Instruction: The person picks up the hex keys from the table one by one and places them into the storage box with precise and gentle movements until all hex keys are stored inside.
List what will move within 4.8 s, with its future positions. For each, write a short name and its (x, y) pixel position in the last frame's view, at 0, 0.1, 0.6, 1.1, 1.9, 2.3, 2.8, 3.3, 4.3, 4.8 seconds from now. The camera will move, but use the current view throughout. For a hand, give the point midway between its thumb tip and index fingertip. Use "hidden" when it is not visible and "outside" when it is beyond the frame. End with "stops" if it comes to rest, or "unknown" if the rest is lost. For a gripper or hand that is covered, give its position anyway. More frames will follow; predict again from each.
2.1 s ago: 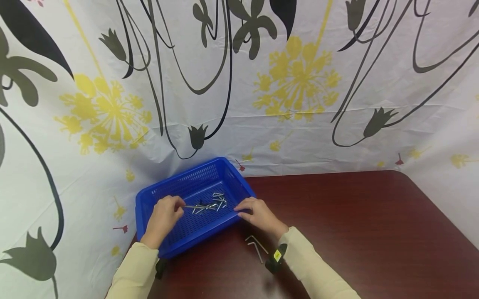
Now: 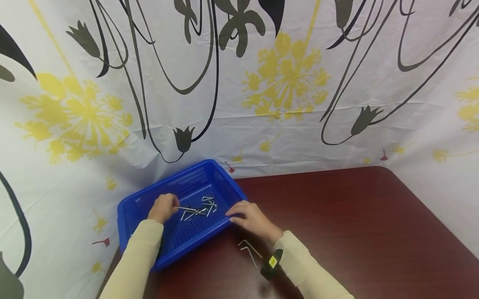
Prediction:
left hand: (181, 209) (181, 210) (185, 215) (185, 217) (183, 214) (182, 210) (186, 210) (193, 225) (193, 244) (193, 244)
right hand: (231, 218) (232, 218) (231, 218) (231, 218) (231, 218) (231, 218) (236, 218) (243, 225) (254, 252) (254, 257)

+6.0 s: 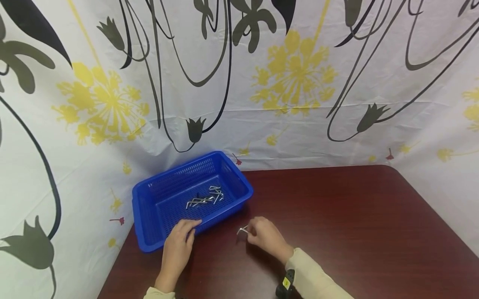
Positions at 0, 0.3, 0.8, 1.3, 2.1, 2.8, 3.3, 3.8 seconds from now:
silver hex key: (245, 231) (242, 224) (238, 212) (234, 199) (228, 186) (224, 180) (221, 178) (214, 176)
right hand: (254, 235) (252, 227) (248, 215) (245, 202) (238, 190) (232, 183) (229, 182) (223, 180)

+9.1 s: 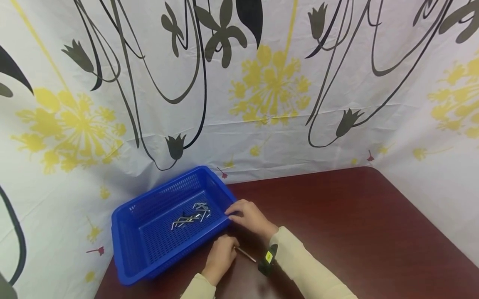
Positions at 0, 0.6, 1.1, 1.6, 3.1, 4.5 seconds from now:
long brass-tinted hex key: (245, 253) (237, 249) (223, 232) (200, 214) (188, 211) (189, 215)
left hand: (239, 249) (230, 244) (216, 228) (194, 213) (182, 211) (182, 217)

